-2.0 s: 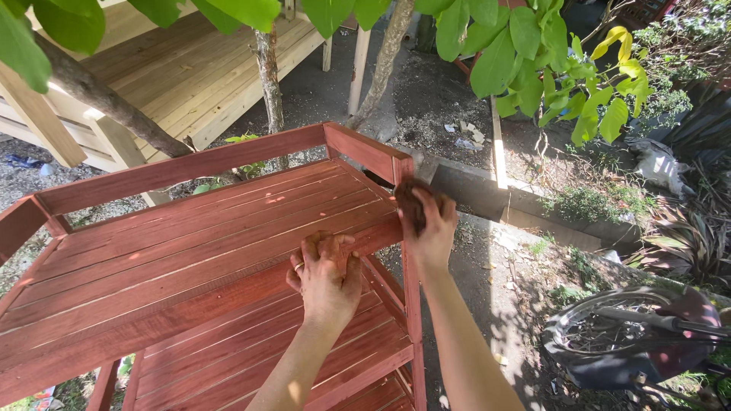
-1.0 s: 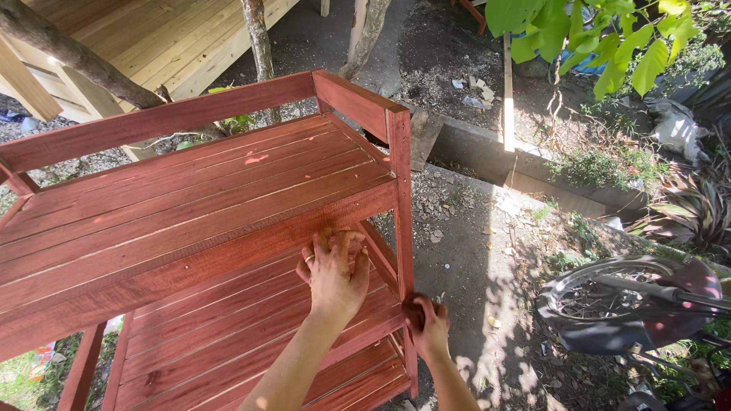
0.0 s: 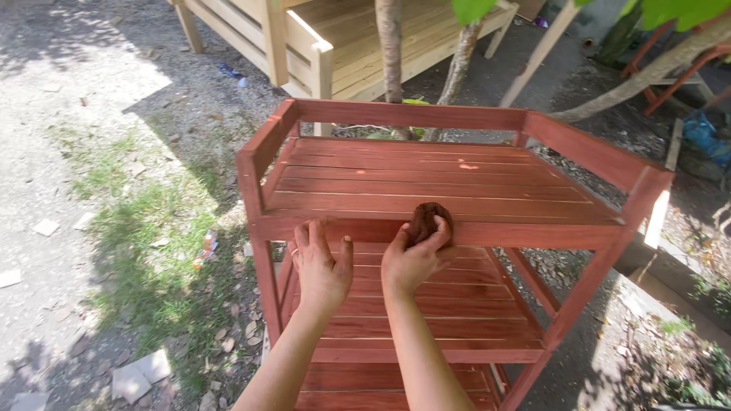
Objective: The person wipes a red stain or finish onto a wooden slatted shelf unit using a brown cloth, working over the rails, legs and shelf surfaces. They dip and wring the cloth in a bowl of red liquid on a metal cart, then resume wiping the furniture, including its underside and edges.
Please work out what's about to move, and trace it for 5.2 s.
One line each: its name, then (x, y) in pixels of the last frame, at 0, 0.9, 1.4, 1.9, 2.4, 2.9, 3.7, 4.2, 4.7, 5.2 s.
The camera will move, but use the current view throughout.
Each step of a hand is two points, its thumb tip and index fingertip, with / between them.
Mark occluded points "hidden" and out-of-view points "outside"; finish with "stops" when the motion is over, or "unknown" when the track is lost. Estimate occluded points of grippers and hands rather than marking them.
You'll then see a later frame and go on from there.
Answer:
brown cloth: (428, 223) (258, 143) (272, 303) (253, 167) (255, 220) (271, 345) (328, 236) (331, 226) (349, 227) (322, 233)
left hand: (346, 241)/(333, 220) (200, 224)/(185, 209) (215, 233)/(204, 218) (207, 232)/(198, 219) (208, 224)/(200, 211) (218, 238)/(212, 225) (277, 234)/(274, 222) (251, 234)/(248, 225) (248, 233)/(243, 222) (288, 227)/(285, 216)
right hand: (405, 227)/(436, 217) (244, 160)/(258, 130) (264, 325)/(271, 293) (248, 189)/(258, 159) (250, 242)/(258, 213) (273, 367)/(269, 340) (321, 253)/(329, 227) (314, 236)/(337, 215) (334, 238)/(352, 213) (312, 251)/(323, 220)

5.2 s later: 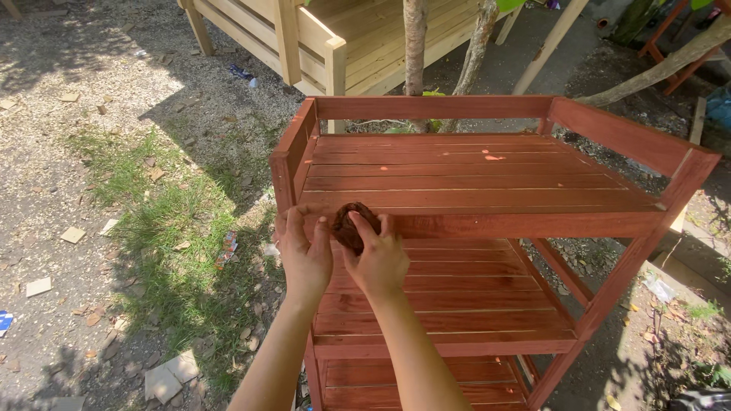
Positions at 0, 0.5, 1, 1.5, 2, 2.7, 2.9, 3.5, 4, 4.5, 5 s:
brown cloth: (353, 226) (579, 232) (683, 239) (522, 235) (307, 232) (445, 276) (511, 316) (610, 328) (640, 332) (617, 305) (673, 323)
left hand: (322, 221)/(318, 210) (443, 230)/(442, 218) (500, 238)/(501, 226) (441, 241)/(442, 228) (294, 246)/(290, 235) (460, 265)/(450, 246) (489, 289)/(496, 276) (615, 286)/(609, 285) (640, 268)/(658, 290) (652, 242)/(666, 255) (620, 270)/(613, 268)
right hand: (344, 244)/(354, 213) (565, 236)/(590, 218) (673, 244)/(706, 229) (507, 246)/(529, 223) (290, 253)/(302, 230) (450, 299)/(460, 249) (537, 319)/(554, 276) (705, 298)/(690, 301) (694, 345)/(673, 334) (652, 324)/(646, 312) outside

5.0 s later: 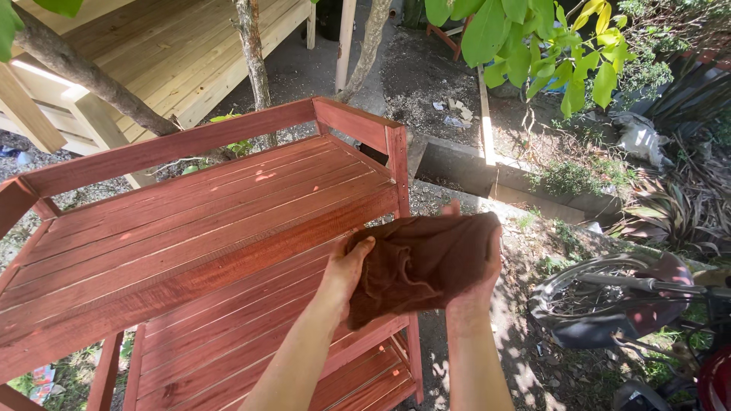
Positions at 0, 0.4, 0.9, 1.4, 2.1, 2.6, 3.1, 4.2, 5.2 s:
brown cloth: (418, 265) (413, 273) (398, 274) (395, 256) (417, 263) (410, 246) (399, 253) (186, 346) (92, 407)
left hand: (371, 236)/(375, 234) (394, 237)/(383, 229) (385, 239)/(393, 237) (378, 227)/(387, 220) (393, 236)/(404, 237) (394, 225)/(395, 215) (376, 229)/(384, 225) (150, 322)/(161, 318) outside/(50, 384)
right hand: (493, 230)/(456, 210) (467, 227)/(446, 227) (396, 238)/(402, 198) (388, 199)/(392, 189) (412, 214)/(414, 201) (391, 195)/(391, 179) (399, 208)/(408, 203) (176, 298)/(185, 262) (116, 368)/(100, 344)

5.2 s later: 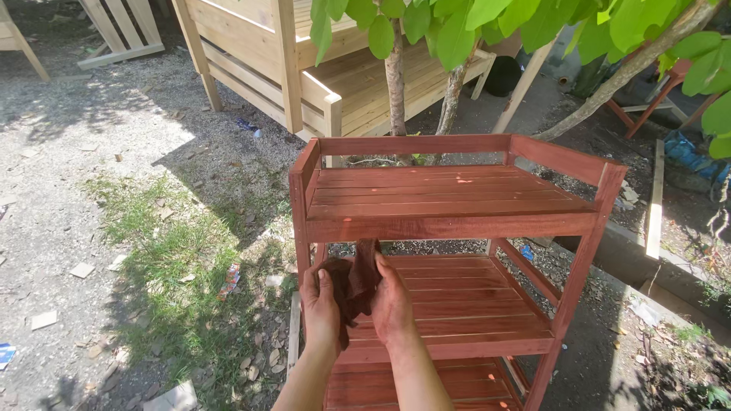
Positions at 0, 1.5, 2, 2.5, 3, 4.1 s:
brown cloth: (354, 283) (247, 267) (253, 261) (252, 342) outside outside
left hand: (323, 271)/(329, 262) (245, 231)/(250, 231) (256, 225)/(258, 226) (257, 295)/(254, 295) (202, 389)/(204, 381) (115, 385)/(167, 394)
right hand: (384, 263)/(368, 248) (308, 187)/(337, 192) (307, 210)/(330, 210) (303, 294)/(325, 292) outside/(334, 395) outside

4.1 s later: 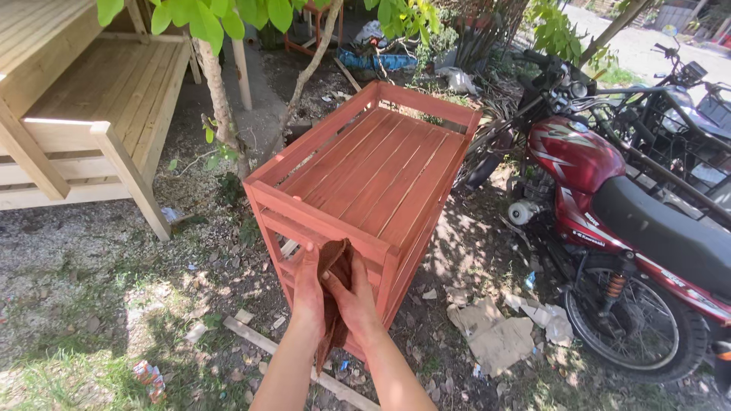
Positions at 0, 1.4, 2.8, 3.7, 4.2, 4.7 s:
brown cloth: (333, 291) (304, 259) (312, 262) (485, 300) (523, 260) (526, 217)
left hand: (308, 251)/(325, 244) (300, 238)/(300, 236) (313, 242)/(322, 225) (504, 262)/(508, 244) (526, 218)/(539, 234) (527, 187)/(533, 189)
right hand: (327, 272)/(340, 245) (331, 239)/(318, 234) (353, 266)/(357, 254) (509, 281)/(514, 265) (569, 231)/(568, 233) (550, 221)/(525, 214)

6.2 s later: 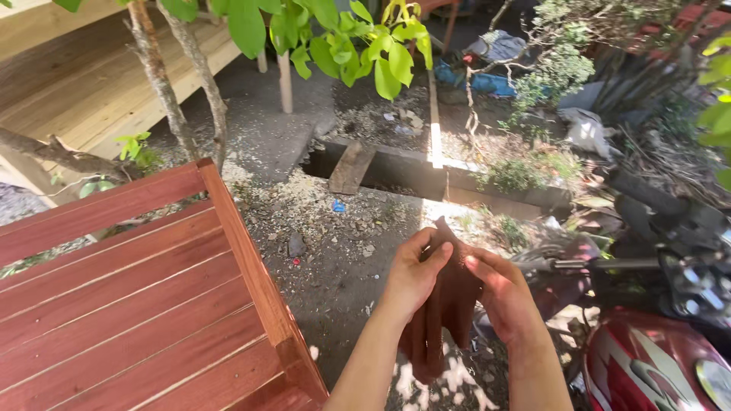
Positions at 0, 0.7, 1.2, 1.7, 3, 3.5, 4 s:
brown cloth: (445, 297) (390, 208) (370, 170) (336, 304) (335, 312) (342, 310) (335, 310)
left hand: (450, 242)/(452, 238) (371, 160)/(372, 161) (357, 207)/(335, 200) (347, 317)/(303, 317) (308, 339)/(291, 346) (319, 324)/(306, 329) (313, 321)/(299, 327)
right hand: (472, 258)/(460, 246) (407, 184)/(396, 190) (374, 134)/(351, 123) (313, 292)/(296, 301) (309, 304)/(293, 305) (310, 312)/(301, 311) (297, 310)/(286, 315)

